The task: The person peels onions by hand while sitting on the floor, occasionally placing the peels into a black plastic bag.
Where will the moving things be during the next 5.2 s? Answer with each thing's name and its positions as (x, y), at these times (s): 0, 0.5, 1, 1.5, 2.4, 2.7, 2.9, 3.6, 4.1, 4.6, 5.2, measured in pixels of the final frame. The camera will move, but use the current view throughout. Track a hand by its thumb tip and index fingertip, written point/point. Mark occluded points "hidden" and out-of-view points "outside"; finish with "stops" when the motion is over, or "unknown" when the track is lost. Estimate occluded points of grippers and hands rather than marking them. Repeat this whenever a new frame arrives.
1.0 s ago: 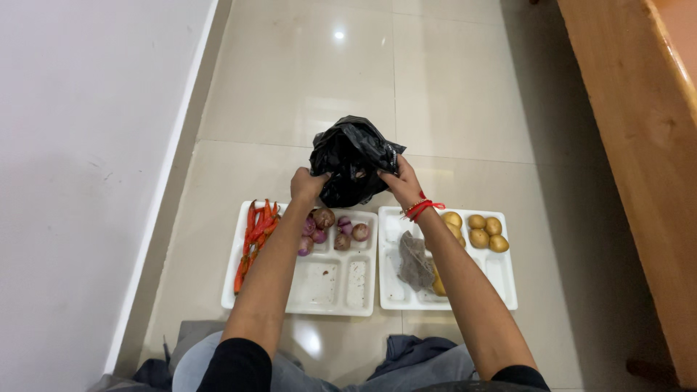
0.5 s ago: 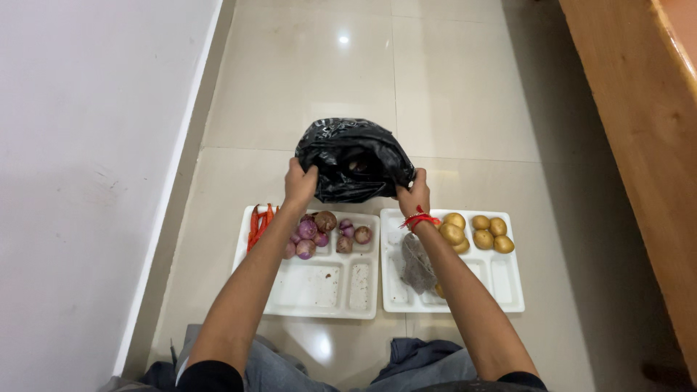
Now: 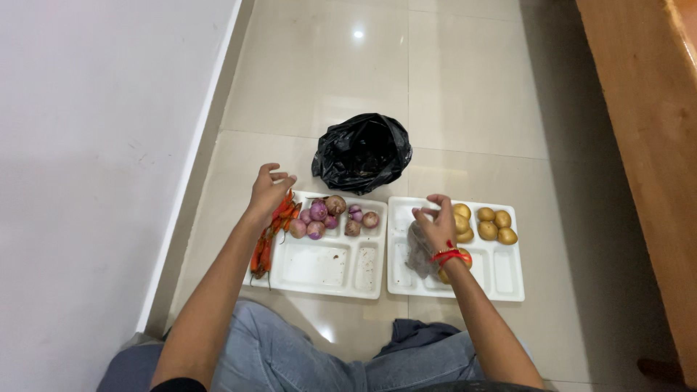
grey cloth: (419, 252) (419, 252) (419, 252) (419, 252) (419, 252) (419, 252) (419, 252) (411, 225) (355, 211) (350, 215) (375, 220)
large brownish onion: (335, 205) (335, 205) (335, 205) (335, 205) (335, 205) (336, 203) (349, 210) (353, 213) (345, 212) (342, 214) (344, 207)
left hand: (295, 180)/(279, 168) (359, 231)/(345, 213) (376, 253)/(373, 260) (326, 227)/(325, 218) (303, 220)/(298, 208) (312, 226)/(306, 209) (334, 222)/(326, 203) (341, 205)/(352, 196) (345, 211)/(350, 200) (338, 202)/(346, 211) (330, 202)/(341, 209)
right hand: (412, 212)/(427, 201) (370, 253)/(378, 231) (354, 268)/(354, 244) (370, 222)/(371, 205) (357, 223)/(351, 203) (344, 215)/(333, 195) (342, 219)/(347, 198) (414, 236)/(415, 216) (363, 218)/(358, 196) (359, 228)/(353, 202) (377, 229)/(375, 205)

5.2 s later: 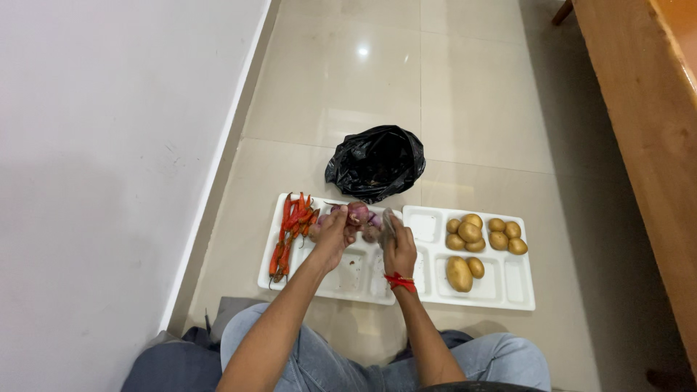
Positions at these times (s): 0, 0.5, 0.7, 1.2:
grey cloth: (388, 226) (403, 244) (432, 263) (436, 251)
left hand: (344, 208)/(353, 216) (349, 216)/(342, 206) (359, 220)/(357, 207) (343, 211)/(343, 199)
right hand: (389, 236)/(388, 212) (410, 251)/(407, 229) (437, 264)/(436, 243) (436, 258)/(443, 239)

